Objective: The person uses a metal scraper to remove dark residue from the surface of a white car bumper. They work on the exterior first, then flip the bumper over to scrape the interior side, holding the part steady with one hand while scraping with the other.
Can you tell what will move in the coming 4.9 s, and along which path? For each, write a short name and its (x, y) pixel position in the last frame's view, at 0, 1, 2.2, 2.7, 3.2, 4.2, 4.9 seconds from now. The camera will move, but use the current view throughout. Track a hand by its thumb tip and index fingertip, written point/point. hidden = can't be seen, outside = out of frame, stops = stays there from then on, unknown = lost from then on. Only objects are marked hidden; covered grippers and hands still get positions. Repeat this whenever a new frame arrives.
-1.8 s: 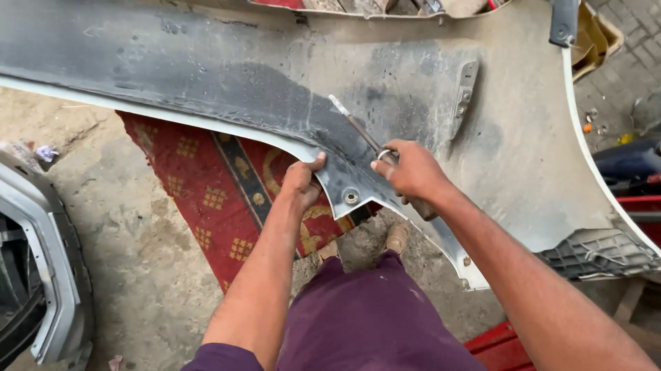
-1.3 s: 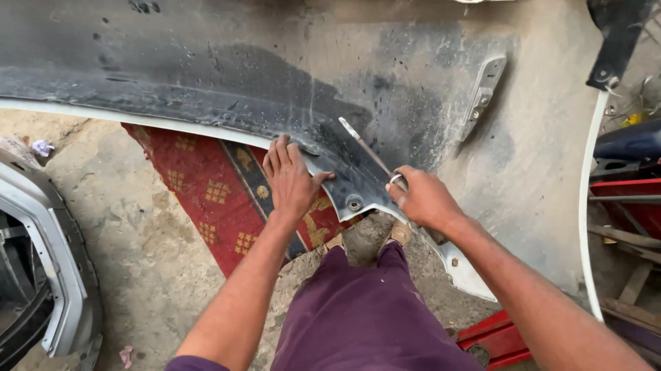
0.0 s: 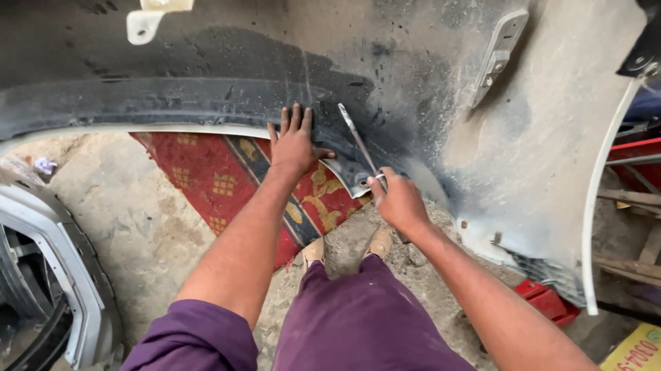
metal scraper with wooden handle: (375, 172) (361, 185) (365, 196) (371, 196) (371, 201) (371, 199) (370, 195)
right hand: (365, 184)/(377, 176) (353, 201)/(367, 199) (352, 210)/(364, 214) (357, 212)/(372, 218) (356, 214)/(375, 216) (359, 215)/(381, 212) (354, 211)/(375, 210)

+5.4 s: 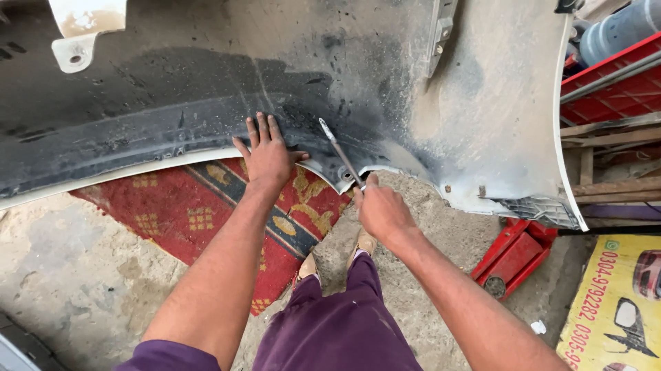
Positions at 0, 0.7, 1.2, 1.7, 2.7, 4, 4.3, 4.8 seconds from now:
metal scraper with wooden handle: (357, 179) (354, 176) (360, 180) (360, 179) (372, 186) (373, 187) (372, 189) (365, 184)
right hand: (350, 199)/(368, 193) (348, 195)/(362, 190) (351, 200)/(367, 197) (353, 200)/(368, 195) (363, 206)/(382, 197) (366, 209)/(382, 204) (364, 211)/(381, 202) (358, 204)/(373, 199)

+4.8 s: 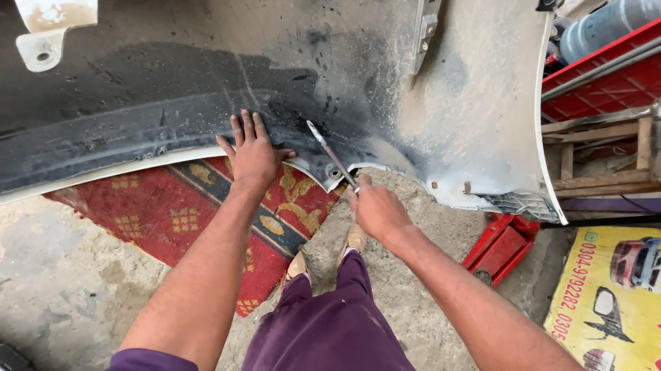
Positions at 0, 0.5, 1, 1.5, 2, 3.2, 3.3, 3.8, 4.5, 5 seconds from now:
metal scraper with wooden handle: (351, 181) (337, 174) (324, 168) (332, 161) (325, 160) (326, 148) (323, 153) (328, 156) (322, 158) (323, 160)
right hand: (345, 202)/(359, 197) (334, 193)/(351, 182) (317, 188)/(338, 175) (324, 180)/(341, 174) (322, 180)/(337, 169) (324, 165)/(337, 157) (322, 175)/(337, 166) (323, 175)/(341, 169) (321, 180)/(337, 173) (318, 179)/(336, 173)

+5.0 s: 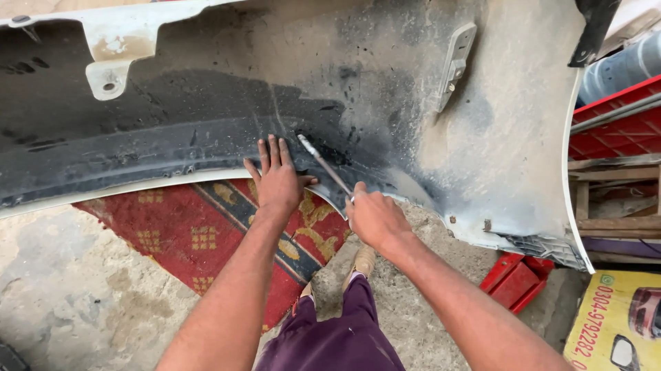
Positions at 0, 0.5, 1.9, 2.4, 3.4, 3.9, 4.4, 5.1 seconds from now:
right hand: (341, 210)/(358, 204) (344, 212)/(360, 208) (347, 213)/(363, 207) (342, 208)/(356, 196) (346, 198)/(361, 191) (346, 201)/(359, 192) (347, 201)/(359, 192) (342, 204)/(358, 198)

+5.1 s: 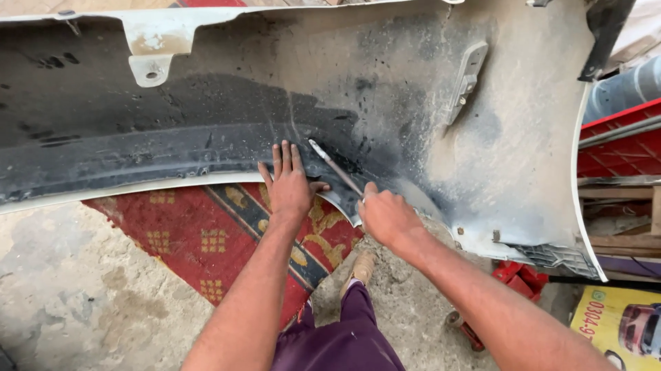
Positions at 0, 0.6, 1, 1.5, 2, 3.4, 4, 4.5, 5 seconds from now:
metal scraper with wooden handle: (358, 192) (358, 199) (362, 201) stops
right hand: (354, 212)/(368, 206) (354, 215)/(370, 207) (356, 219)/(372, 214) (359, 226)/(375, 219) (361, 224)/(375, 214) (356, 228)/(372, 216) (358, 221)/(375, 209) (360, 220)/(377, 213) (359, 221)/(373, 215)

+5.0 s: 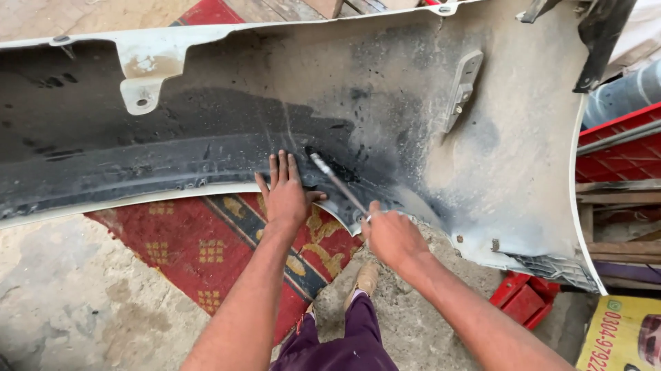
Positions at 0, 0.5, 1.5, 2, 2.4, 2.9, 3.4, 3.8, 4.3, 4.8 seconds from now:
metal scraper with wooden handle: (362, 210) (374, 216) (372, 222) (381, 230) (386, 232) (390, 232) (392, 231) (388, 235) (389, 239) (417, 221)
right hand: (356, 228)/(371, 222) (367, 235)/(380, 232) (368, 243)/(378, 239) (376, 251)/(387, 244) (379, 259)/(390, 248) (384, 255)/(395, 243) (387, 254)/(398, 246) (385, 264)/(395, 250) (387, 262)/(397, 251) (413, 241)/(422, 237)

